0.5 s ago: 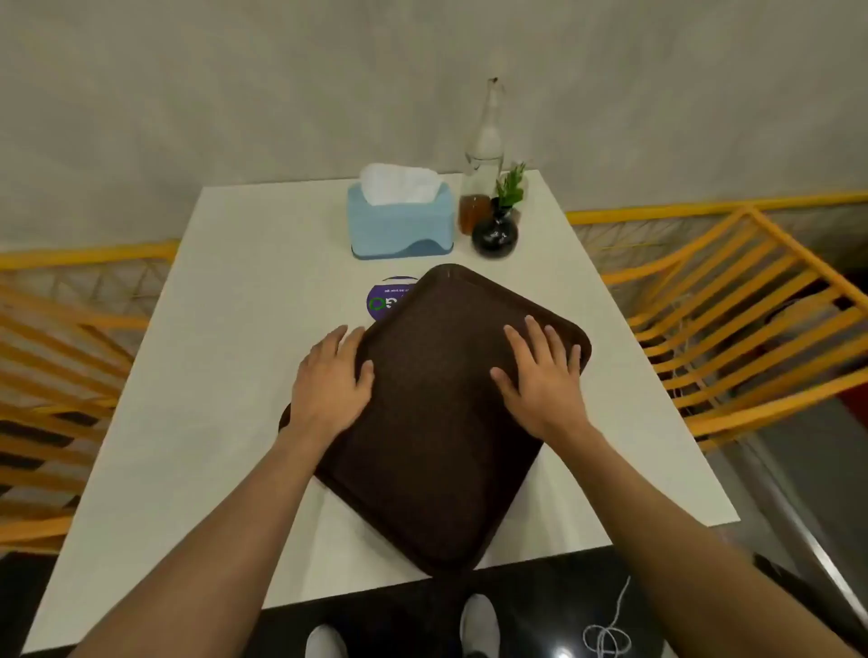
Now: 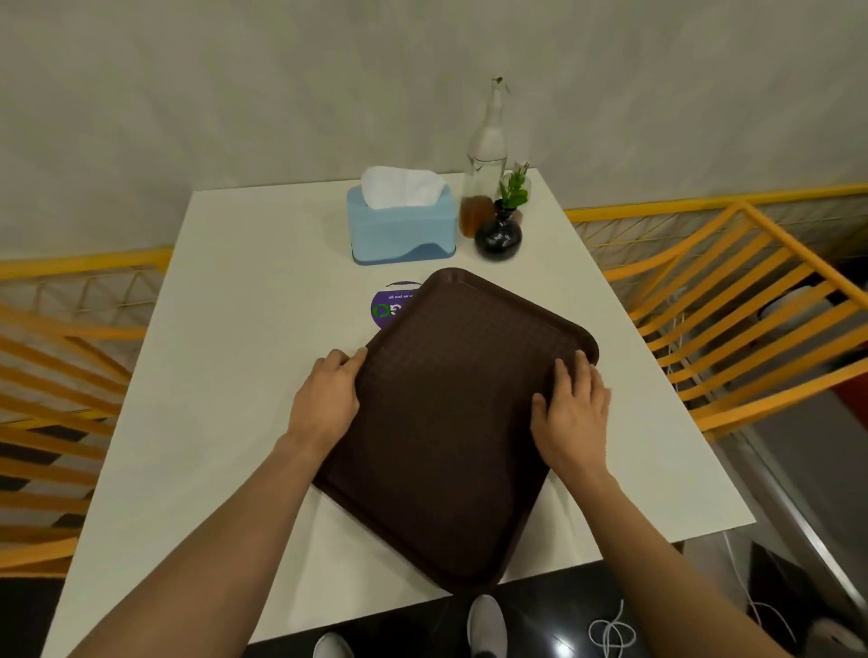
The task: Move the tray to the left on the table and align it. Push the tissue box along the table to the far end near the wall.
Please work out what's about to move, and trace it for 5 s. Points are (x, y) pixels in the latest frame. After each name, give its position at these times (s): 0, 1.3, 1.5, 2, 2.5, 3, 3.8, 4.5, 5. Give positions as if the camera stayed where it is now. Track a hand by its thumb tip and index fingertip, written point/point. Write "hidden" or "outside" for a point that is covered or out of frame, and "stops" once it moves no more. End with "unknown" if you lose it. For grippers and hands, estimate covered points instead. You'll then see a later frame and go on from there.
dark brown tray: (452, 423) (307, 443) (307, 441) (259, 407) (254, 411) (260, 422) (258, 414) (253, 423) (250, 382)
left hand: (346, 379)/(358, 348) (222, 441)/(208, 392) (226, 437)/(202, 390) (176, 419)/(139, 381) (139, 449)/(123, 401) (144, 463)/(132, 417) (139, 442)/(121, 400) (140, 428)/(119, 390) (282, 286)/(265, 252)
right hand: (539, 393)/(562, 362) (406, 426)/(443, 387) (387, 445)/(433, 402) (332, 402)/(372, 360) (353, 405)/(361, 369) (360, 410)/(373, 372) (343, 408)/(370, 369) (335, 402)/(362, 367) (405, 293)/(421, 267)

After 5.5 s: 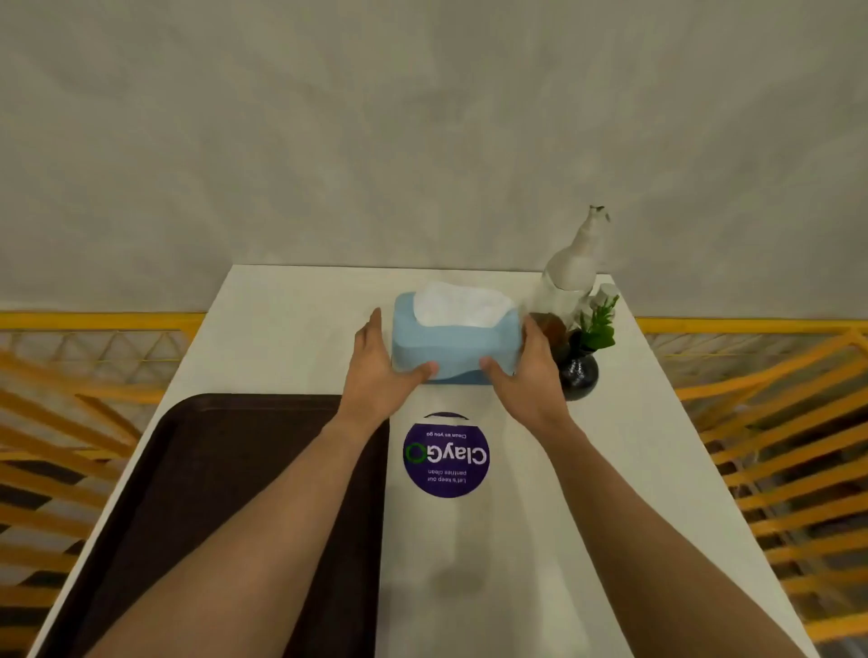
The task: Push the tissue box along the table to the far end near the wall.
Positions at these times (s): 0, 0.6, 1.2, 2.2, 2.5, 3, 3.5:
light blue tissue box: (457, 336) (446, 332) (311, 304) (268, 281) (267, 279) (274, 264) (274, 264)
left hand: (438, 365)/(375, 312) (427, 361)/(396, 327) (279, 332)/(252, 293) (236, 303)/(211, 264) (238, 299)/(212, 264) (244, 288)/(220, 253) (245, 287)/(217, 252)
right hand: (484, 356)/(519, 317) (467, 360)/(501, 319) (324, 327)/(367, 288) (277, 299)/(318, 269) (275, 295)/(314, 266) (288, 286)/(322, 260) (288, 285)/(322, 262)

